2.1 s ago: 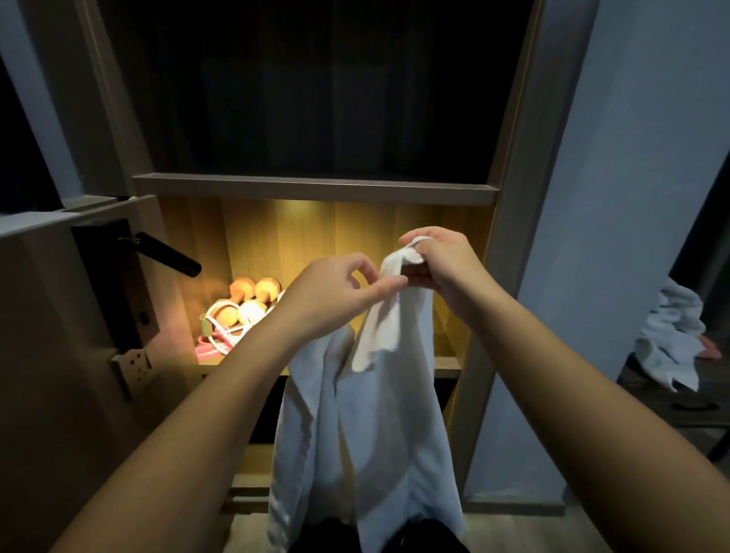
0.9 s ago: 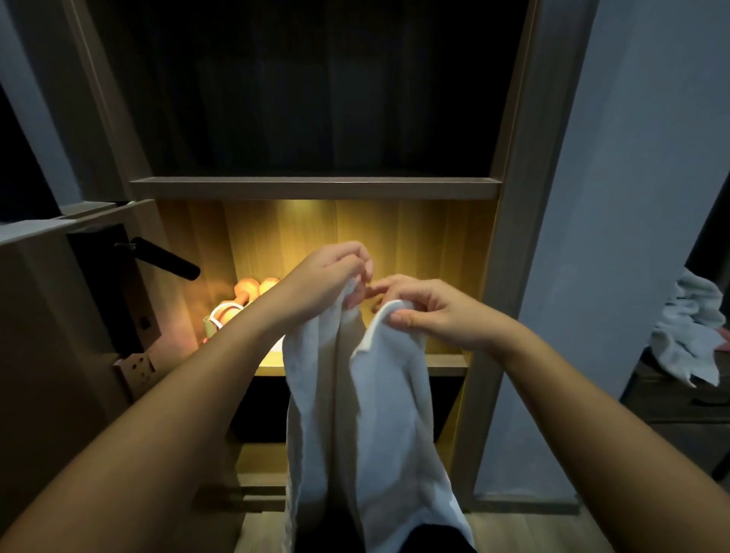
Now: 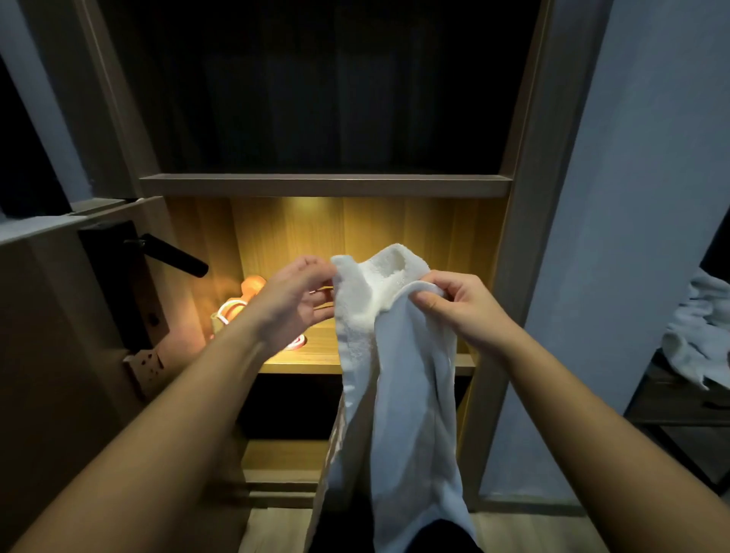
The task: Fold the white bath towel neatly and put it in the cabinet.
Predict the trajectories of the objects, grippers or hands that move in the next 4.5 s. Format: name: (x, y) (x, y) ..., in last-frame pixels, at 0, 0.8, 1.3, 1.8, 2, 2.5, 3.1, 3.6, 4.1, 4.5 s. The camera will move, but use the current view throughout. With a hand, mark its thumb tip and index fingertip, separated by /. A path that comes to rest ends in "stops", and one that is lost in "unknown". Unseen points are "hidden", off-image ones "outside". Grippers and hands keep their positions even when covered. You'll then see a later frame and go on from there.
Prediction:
white bath towel: (395, 405) (391, 398) (389, 404) (390, 394) (390, 394) (433, 330) (380, 275) (408, 407) outside outside
left hand: (339, 271)/(337, 274) (388, 243)/(393, 247) (384, 261)/(390, 257) (397, 259)/(392, 269) (403, 250)/(389, 256) (411, 260)/(411, 257) (354, 88)/(361, 94) (407, 287)/(400, 295) (406, 522)/(410, 535) outside
right hand: (410, 289)/(403, 296) (384, 264)/(392, 264) (399, 257)/(402, 261) (394, 270)/(394, 268) (398, 254)/(404, 264) (458, 123)/(456, 133) (513, 18)/(507, 31) (486, 198)/(466, 226) (460, 466)/(474, 490) outside

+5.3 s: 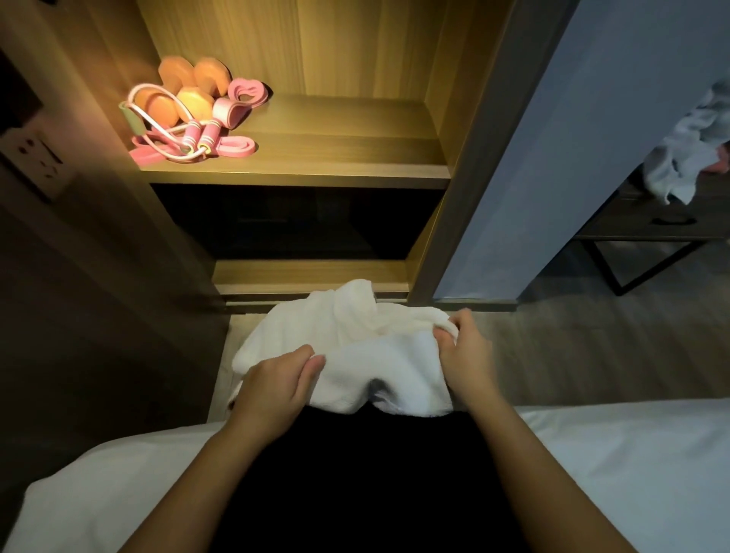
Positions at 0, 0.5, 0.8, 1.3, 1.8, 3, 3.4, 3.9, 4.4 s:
white bath towel: (356, 351) (366, 349) (359, 346) (355, 338) (363, 321) (322, 358) (326, 360) (315, 360) (317, 368)
left hand: (323, 353)/(313, 378) (372, 315)/(365, 336) (353, 337)/(341, 333) (287, 352)/(278, 344) (355, 350)/(358, 350) (283, 323)/(298, 335) (287, 342)/(280, 348) (217, 384)/(226, 374) (275, 487)/(283, 470)
right hand: (438, 321)/(443, 322) (370, 350)/(363, 334) (389, 334)/(400, 337) (406, 318)/(409, 316) (419, 299)/(414, 267) (361, 361)/(354, 342) stops

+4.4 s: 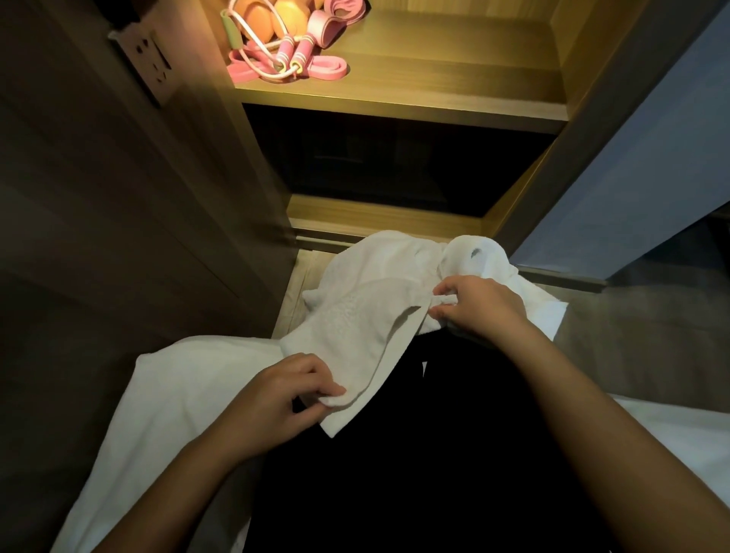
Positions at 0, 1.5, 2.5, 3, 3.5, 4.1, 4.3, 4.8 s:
white bath towel: (388, 306) (403, 295) (438, 128) (462, 141) (472, 154) (473, 154) (462, 160) (453, 155)
left hand: (340, 403)/(346, 392) (331, 370)/(321, 366) outside outside outside/(510, 5) outside outside outside
right hand: (430, 304)/(432, 290) (439, 304)/(433, 292) outside outside (532, 62)/(531, 46) (541, 73)/(521, 70) (505, 119)/(512, 113) (576, 161)/(556, 171)

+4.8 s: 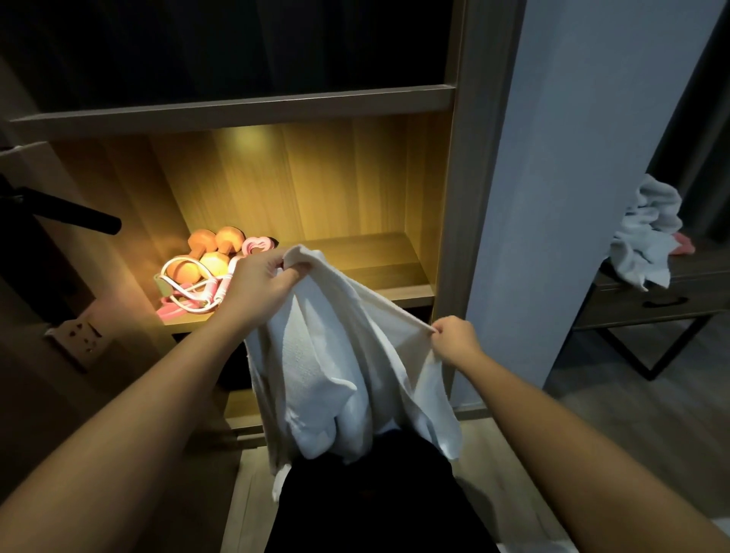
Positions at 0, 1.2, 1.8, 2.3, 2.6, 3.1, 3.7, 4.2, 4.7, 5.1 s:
white bath towel: (342, 359) (339, 381) (348, 385) (352, 392) (353, 391) (349, 390) (334, 405) (336, 393) (331, 379) (333, 362)
left hand: (305, 263)/(312, 267) (349, 283)/(336, 298) (353, 296)/(361, 306) (361, 298)/(364, 314) (323, 288)/(315, 310) (248, 337)/(220, 339) (334, 293)/(325, 299) (197, 301)/(199, 298) (128, 325)/(121, 326) (130, 280)/(124, 284)
right hand: (439, 335)/(429, 345) (372, 289)/(360, 283) (373, 295)/(360, 287) (366, 292)/(361, 268) (401, 276)/(397, 281) (517, 297)/(518, 303) (324, 327)/(326, 331) (426, 347)/(437, 331) (524, 298)/(522, 303) (515, 258)/(517, 257)

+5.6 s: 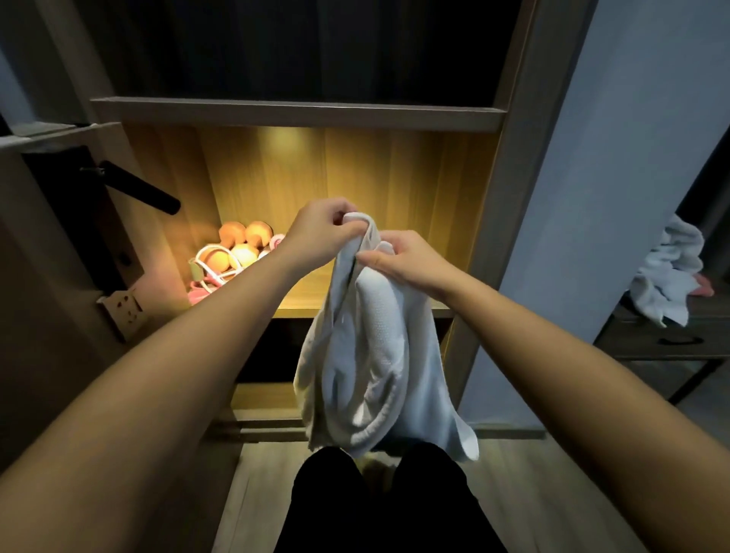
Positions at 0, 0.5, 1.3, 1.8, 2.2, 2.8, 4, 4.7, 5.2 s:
white bath towel: (374, 348) (383, 335) (394, 319) (382, 347) (385, 355) (398, 365) (393, 364) (356, 375) (362, 380)
left hand: (362, 224)/(364, 225) (334, 340)/(329, 326) (298, 337)/(292, 347) (236, 388)/(242, 400) (246, 393)/(244, 413) (208, 418)/(209, 425) (357, 262)/(356, 263) (169, 284)/(166, 284) (178, 290)/(170, 291)
right hand: (360, 253)/(355, 255) (372, 219)/(379, 235) (452, 173)/(450, 183) (463, 211)/(459, 225) (473, 230)/(471, 244) (498, 249)/(495, 263) (407, 283)/(396, 277) (547, 307)/(552, 314) (555, 306)/(563, 313)

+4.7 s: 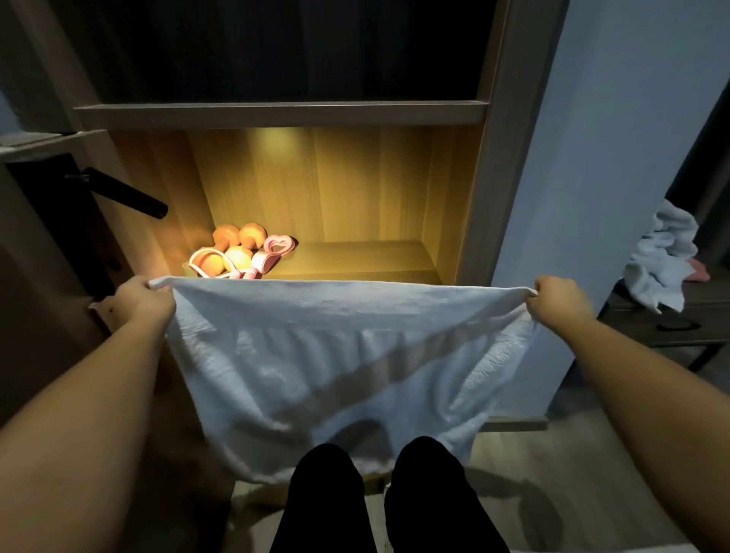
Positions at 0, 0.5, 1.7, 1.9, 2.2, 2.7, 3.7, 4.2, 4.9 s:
white bath towel: (348, 371) (353, 376) (365, 353) (371, 437) (386, 436) (383, 497) (383, 496) (389, 525) (385, 479)
left hand: (159, 287)/(157, 288) (168, 294)/(161, 295) (190, 224)/(213, 221) (287, 228)/(304, 238) (377, 289)/(385, 304) (386, 387)/(378, 359) (350, 432)/(352, 426) outside (312, 528)/(322, 530)
right hand: (537, 297)/(541, 303) (544, 295)/(552, 303) (534, 188)/(536, 187) (454, 212)/(440, 217) (396, 298)/(382, 307) (380, 384)/(374, 390) (395, 384)/(390, 382) (413, 419)/(415, 415) (432, 365)/(419, 366)

